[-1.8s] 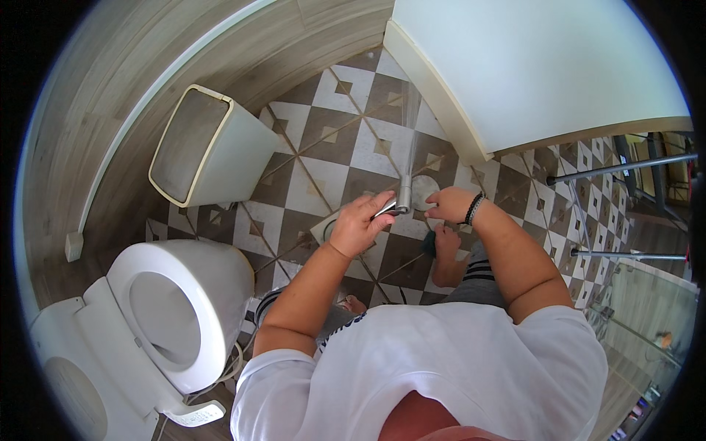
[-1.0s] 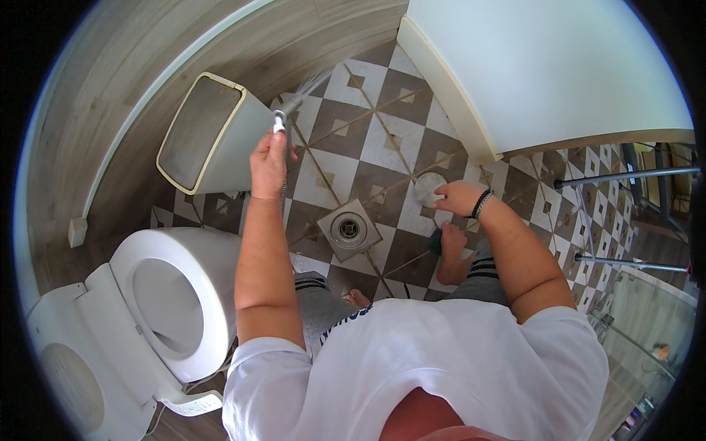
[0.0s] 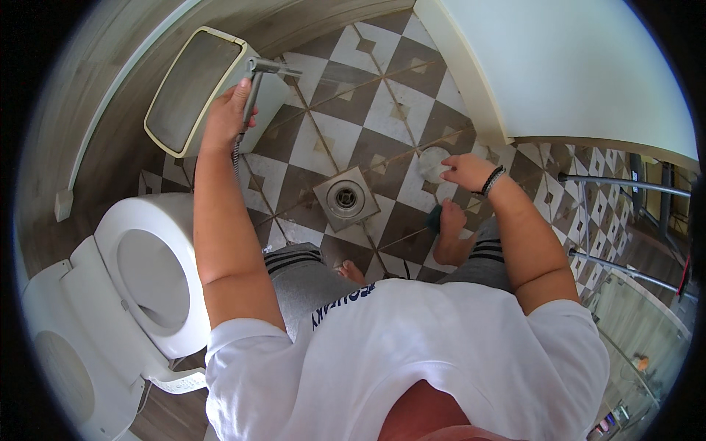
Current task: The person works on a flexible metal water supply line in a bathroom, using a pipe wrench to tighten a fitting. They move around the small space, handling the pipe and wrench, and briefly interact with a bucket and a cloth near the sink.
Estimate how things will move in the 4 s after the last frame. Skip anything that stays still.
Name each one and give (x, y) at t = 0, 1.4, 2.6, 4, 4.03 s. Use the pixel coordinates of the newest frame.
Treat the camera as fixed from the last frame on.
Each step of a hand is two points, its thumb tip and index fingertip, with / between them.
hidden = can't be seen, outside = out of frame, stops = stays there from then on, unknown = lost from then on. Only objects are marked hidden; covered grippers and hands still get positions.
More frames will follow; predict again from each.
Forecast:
chrome handheld bidet sprayer with hose: (256, 77) (365, 142) (109, 414) (157, 172) (158, 168)
left hand: (246, 76)/(255, 98) (361, 147)/(351, 151) outside/(151, 411) (135, 182)/(178, 184) (136, 180)/(179, 182)
right hand: (443, 176)/(445, 164) (428, 162)/(430, 153) unknown

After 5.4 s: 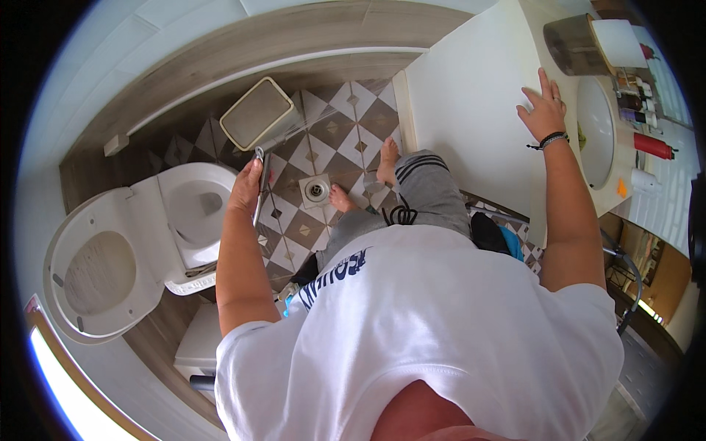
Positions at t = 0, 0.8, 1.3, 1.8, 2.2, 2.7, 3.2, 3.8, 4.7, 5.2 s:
chrome handheld bidet sprayer with hose: (260, 158) (257, 166) (258, 181) (264, 187) (260, 159) (274, 148) (258, 146) (309, 158) (296, 157) (250, 169)
left hand: (259, 159)/(270, 163) (255, 169)/(261, 174) (257, 184)/(261, 188) (260, 187)/(266, 195) (258, 160)/(265, 168) (272, 149)/(278, 159) (256, 148)/(265, 157) (306, 159)/(308, 169) (293, 159)/(298, 168) (249, 171)/(258, 173)

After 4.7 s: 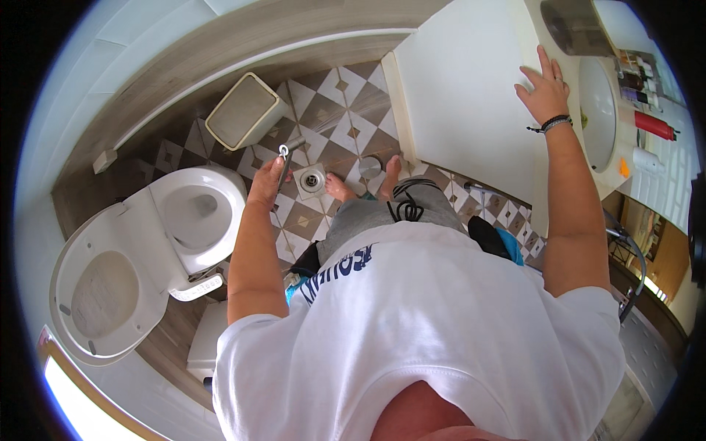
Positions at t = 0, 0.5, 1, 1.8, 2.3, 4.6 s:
chrome handheld bidet sprayer with hose: (285, 154) (238, 171) (232, 191) (280, 172) (295, 153) (292, 164)
left hand: (281, 157)/(288, 165) (237, 174)/(247, 174) (230, 193)/(240, 193) (279, 176)/(280, 180) (294, 157)/(292, 162) (293, 167)/(285, 176)

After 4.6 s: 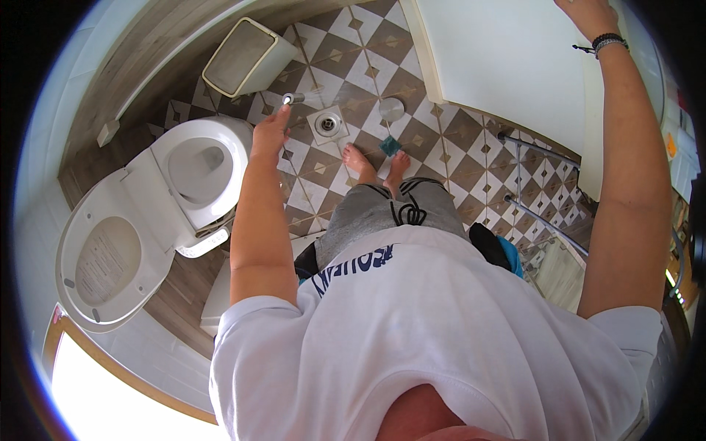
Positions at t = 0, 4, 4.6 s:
chrome handheld bidet sprayer with hose: (288, 103) (239, 257) (235, 233)
left hand: (287, 105)/(283, 117) (240, 260)/(250, 260) (232, 236)/(246, 236)

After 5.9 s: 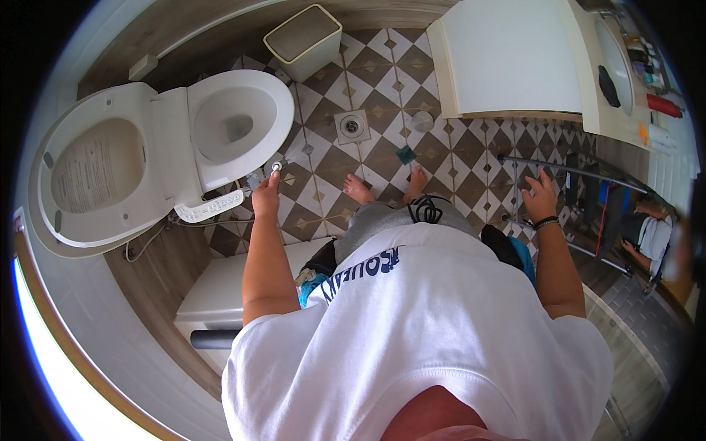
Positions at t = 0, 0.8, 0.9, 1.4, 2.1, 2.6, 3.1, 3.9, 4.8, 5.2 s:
chrome handheld bidet sprayer with hose: (277, 169) (288, 154) (289, 152) (330, 183) (326, 217) (342, 208) (361, 211) (374, 178) (424, 195) (434, 200)
left hand: (276, 171)/(272, 179) (289, 154)/(288, 162) (289, 155)/(287, 163) (332, 185)/(325, 193) (331, 222)/(320, 228) (344, 212)/(334, 216) (362, 212)/(350, 215) (377, 180)/(363, 184) (428, 202)/(414, 194) (438, 204)/(426, 195)
right hand: (524, 193)/(527, 179) (530, 198)/(533, 184) (540, 187)/(544, 174) (586, 95)/(588, 80) (584, 89)/(582, 72) (578, 90)/(581, 74) (576, 90)/(580, 75) (581, 89)/(585, 81) (585, 95)/(589, 87) (586, 96)/(590, 89)

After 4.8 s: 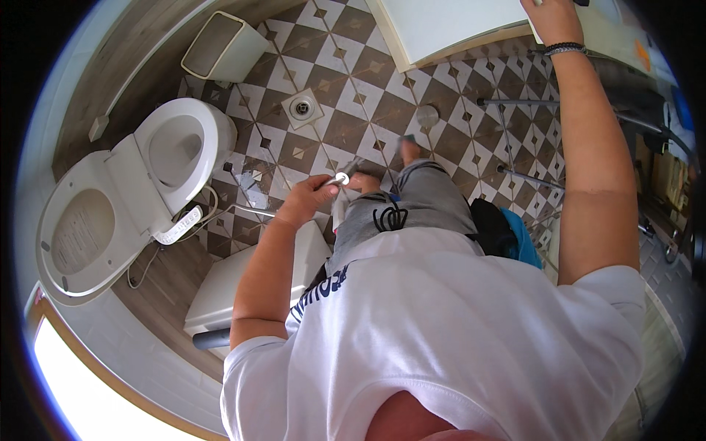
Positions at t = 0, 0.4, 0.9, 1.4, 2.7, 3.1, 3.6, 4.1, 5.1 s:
chrome handheld bidet sprayer with hose: (339, 180) (347, 184) (348, 184) (355, 189) (328, 194) (331, 187) (322, 177) (285, 200) (212, 294)
left hand: (339, 189)/(332, 180) (348, 190)/(343, 178) (344, 193)/(340, 187) (352, 198)/(345, 193) (328, 200)/(319, 194) (330, 196)/(321, 189) (324, 184)/(313, 181) (288, 205)/(280, 206) (213, 301)/(211, 285)
right hand: outside outside outside outside outside outside outside outside (221, 285)/(216, 275)

